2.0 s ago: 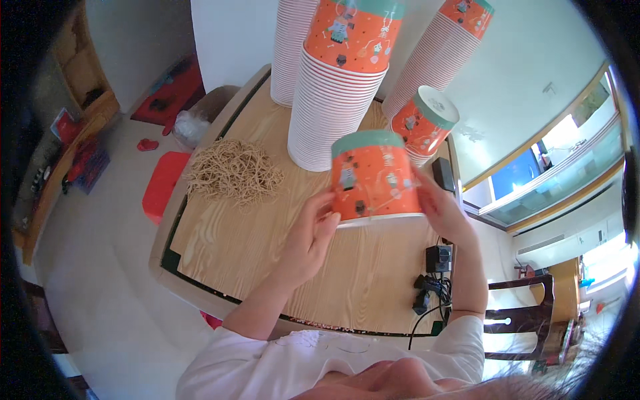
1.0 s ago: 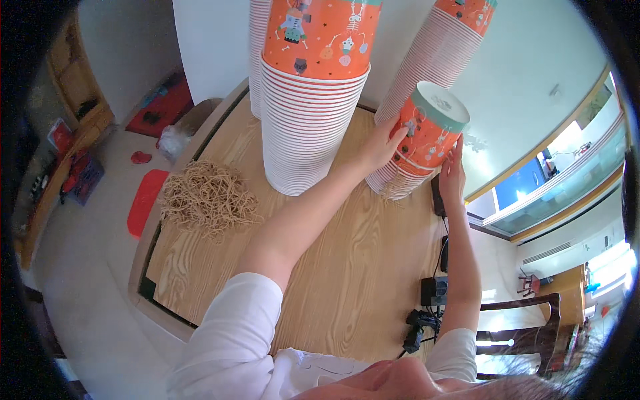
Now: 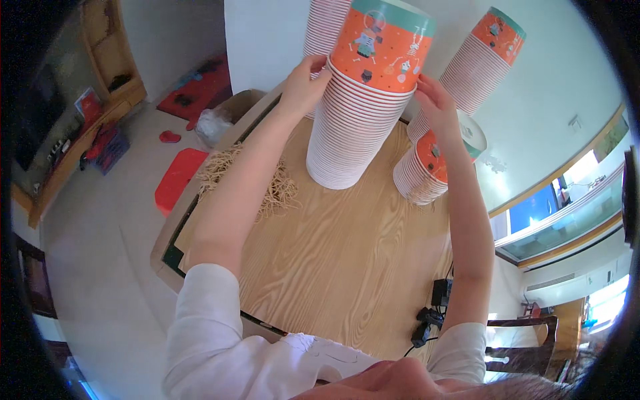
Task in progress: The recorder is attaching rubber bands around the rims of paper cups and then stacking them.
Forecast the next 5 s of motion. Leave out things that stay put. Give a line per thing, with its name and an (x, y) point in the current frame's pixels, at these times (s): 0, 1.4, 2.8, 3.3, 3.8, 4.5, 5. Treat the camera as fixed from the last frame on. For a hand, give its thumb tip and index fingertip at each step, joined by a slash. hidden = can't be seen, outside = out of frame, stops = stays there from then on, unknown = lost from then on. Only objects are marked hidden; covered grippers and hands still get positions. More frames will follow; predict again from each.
orange patterned paper cup: (381, 46) (507, 38) (361, 233) stops
piece of tan twine: hidden hidden hidden (271, 101) (375, 260) (378, 235) (376, 219)
left hand: (330, 69)/(323, 59) outside (290, 159)/(289, 157) (277, 49)/(280, 51) (364, 261)/(363, 254) (370, 238)/(371, 229) (360, 226)/(361, 207)
right hand: (419, 91)/(418, 76) (543, 80)/(556, 79) (422, 373)/(422, 357) (431, 387)/(419, 368) (367, 270)/(376, 247) (364, 247)/(370, 213) (400, 229)/(399, 220)

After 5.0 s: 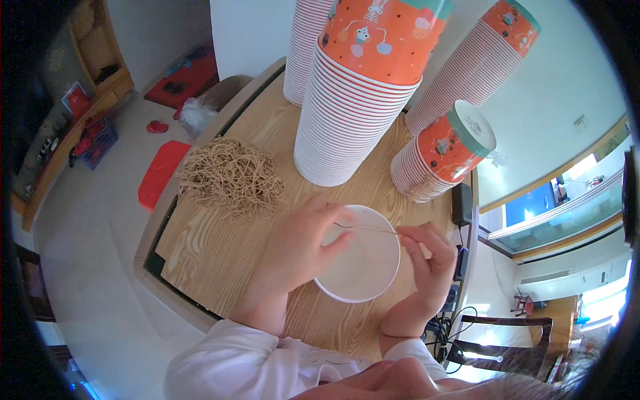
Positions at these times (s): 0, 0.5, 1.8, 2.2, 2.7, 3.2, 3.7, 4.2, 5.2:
orange patterned paper cup: (357, 254) (357, 254) (357, 254) (357, 254) (336, 253) (337, 255) (355, 260) (374, 278) (349, 263)
left hand: (354, 238)/(355, 216) (375, 250)/(372, 233) (375, 236)/(371, 230) (359, 226)/(355, 222) (355, 219)/(353, 214) (360, 220)/(356, 215) (367, 225)/(367, 220) (374, 241)/(379, 235) (352, 226)/(355, 219)
right hand: (400, 240)/(399, 230) (385, 244)/(385, 235) (383, 237)/(389, 229) (386, 222)/(388, 213) (383, 235)/(383, 221) (385, 237)/(385, 222) (394, 238)/(396, 225) (394, 229)/(396, 222) (380, 222)/(379, 217)

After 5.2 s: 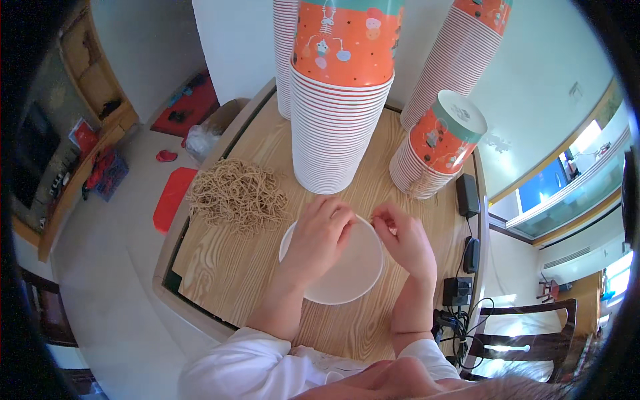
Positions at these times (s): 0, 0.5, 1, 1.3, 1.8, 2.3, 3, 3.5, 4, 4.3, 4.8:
orange patterned paper cup: (338, 260) (355, 287) (353, 291) (359, 294) (362, 290) stops
piece of tan twine: (366, 220) (358, 233) (354, 237) (360, 233) (369, 233) (366, 239) (360, 237) (367, 235) stops
left hand: (349, 228)/(351, 222) (345, 243)/(342, 238) (355, 227)/(355, 229) (359, 227)/(363, 233) (368, 237)/(372, 243) (366, 234)/(369, 240) (342, 220)/(351, 230) (364, 240)/(364, 245) (354, 226)/(367, 226) (359, 223)/(368, 227) (363, 228)/(366, 226)
right hand: (377, 222)/(376, 217) (372, 223)/(372, 219) (365, 228)/(363, 224) (361, 220)/(357, 214) (376, 223)/(358, 222) (375, 223)/(364, 226) (378, 222)/(369, 221) (377, 231)/(372, 232) (370, 232)/(368, 231) (379, 227)/(378, 223) (371, 231)/(367, 215)

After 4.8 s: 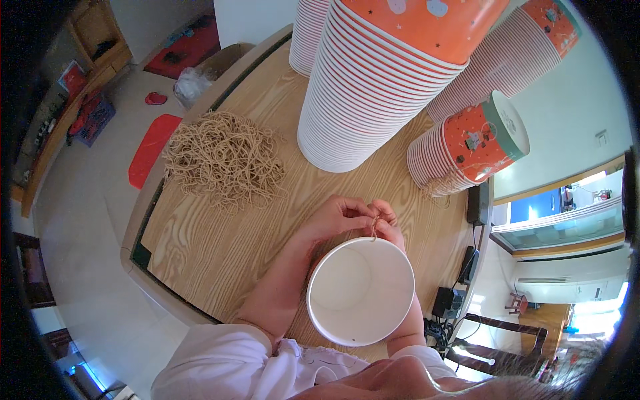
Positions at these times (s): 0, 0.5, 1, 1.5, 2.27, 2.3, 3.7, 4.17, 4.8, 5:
piece of tan twine: (374, 225) (367, 223) (373, 224) (377, 221) (381, 215) (383, 215) (386, 211) (386, 208) (386, 214) (385, 218)
left hand: (370, 222)/(373, 219) (359, 209)/(361, 208) (355, 209)/(357, 207) (370, 225)/(374, 214) (367, 208)/(369, 208) (367, 207)/(369, 207) (369, 208)/(372, 210) (368, 206)/(370, 207) stops
right hand: (378, 225)/(376, 205) (399, 224)/(376, 213) (402, 215)/(376, 229) (402, 213)/(383, 225) (368, 215)/(374, 207) (369, 214)/(375, 207) (381, 208)/(387, 205) (379, 208)/(383, 204) (374, 210)/(377, 203) (377, 216)/(382, 209)

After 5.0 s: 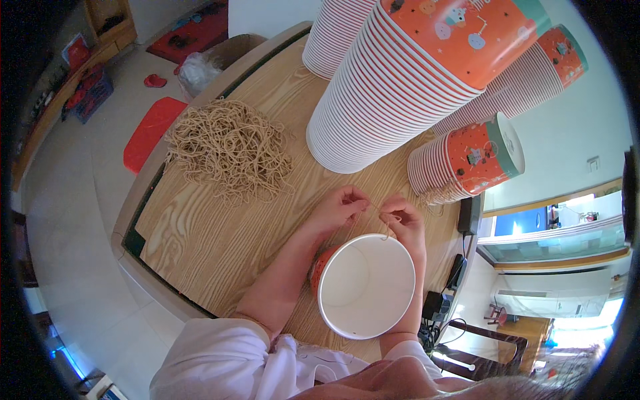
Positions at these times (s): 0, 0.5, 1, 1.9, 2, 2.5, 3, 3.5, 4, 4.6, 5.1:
orange patterned paper cup: (366, 286) (364, 284) (356, 298) (354, 307) (355, 307) (352, 309) (352, 305) (352, 303) (352, 300) (346, 314) (347, 314)
piece of tan twine: (385, 221) (382, 223) (372, 238) (373, 237) (375, 237) (371, 255) (374, 254) (374, 248) (375, 245) (372, 261) (371, 261)
left hand: (368, 206)/(369, 206) (374, 223)/(376, 212) (371, 221)/(373, 217) (371, 216)/(372, 215) (372, 216)/(373, 214) (364, 219)/(364, 218) (365, 253)/(373, 245) (366, 242)/(373, 239) (365, 232)/(367, 228) (361, 238)/(365, 232) (363, 239)/(364, 234)
right hand: (378, 218)/(384, 213) (381, 222)/(380, 214) (371, 232)/(368, 225) (372, 233)/(373, 222) (374, 234)/(375, 223) (375, 257)/(372, 250) (375, 249)/(371, 242) (375, 247)/(375, 240) (380, 245)/(378, 239) (378, 264)/(377, 258) (379, 264)/(378, 252)

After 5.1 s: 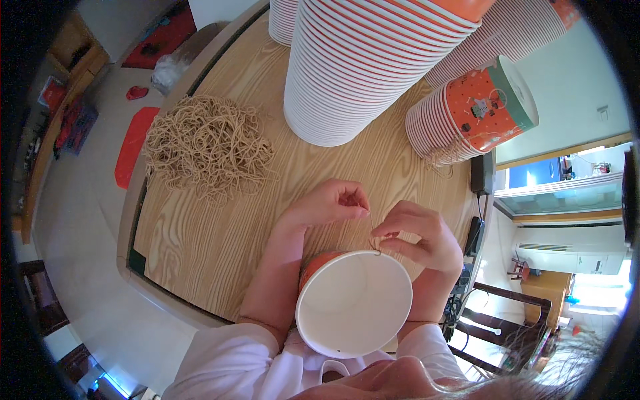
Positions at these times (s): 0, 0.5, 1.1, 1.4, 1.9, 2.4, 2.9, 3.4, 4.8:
orange patterned paper cup: (354, 303) (356, 298) (388, 224) (374, 229) (373, 242) stops
piece of tan twine: (374, 242) (377, 238) (362, 157) (328, 213) (360, 276) (379, 215) (369, 277) (386, 210) (347, 295)
left hand: (364, 216)/(365, 211) (365, 221)/(366, 216) (309, 154)/(325, 135) (333, 199)/(356, 163) (391, 230)/(383, 221) (385, 212)/(384, 184) (382, 222)/(388, 212) (373, 213)/(372, 206) (380, 227)/(382, 218)
right hand: (382, 247)/(378, 234) (380, 258)/(376, 239) (438, 213)/(436, 205) (414, 270)/(413, 260) (390, 244)/(413, 210) (411, 223)/(414, 213) (420, 224)/(427, 217) (380, 285)/(374, 258) (397, 222)/(405, 219)

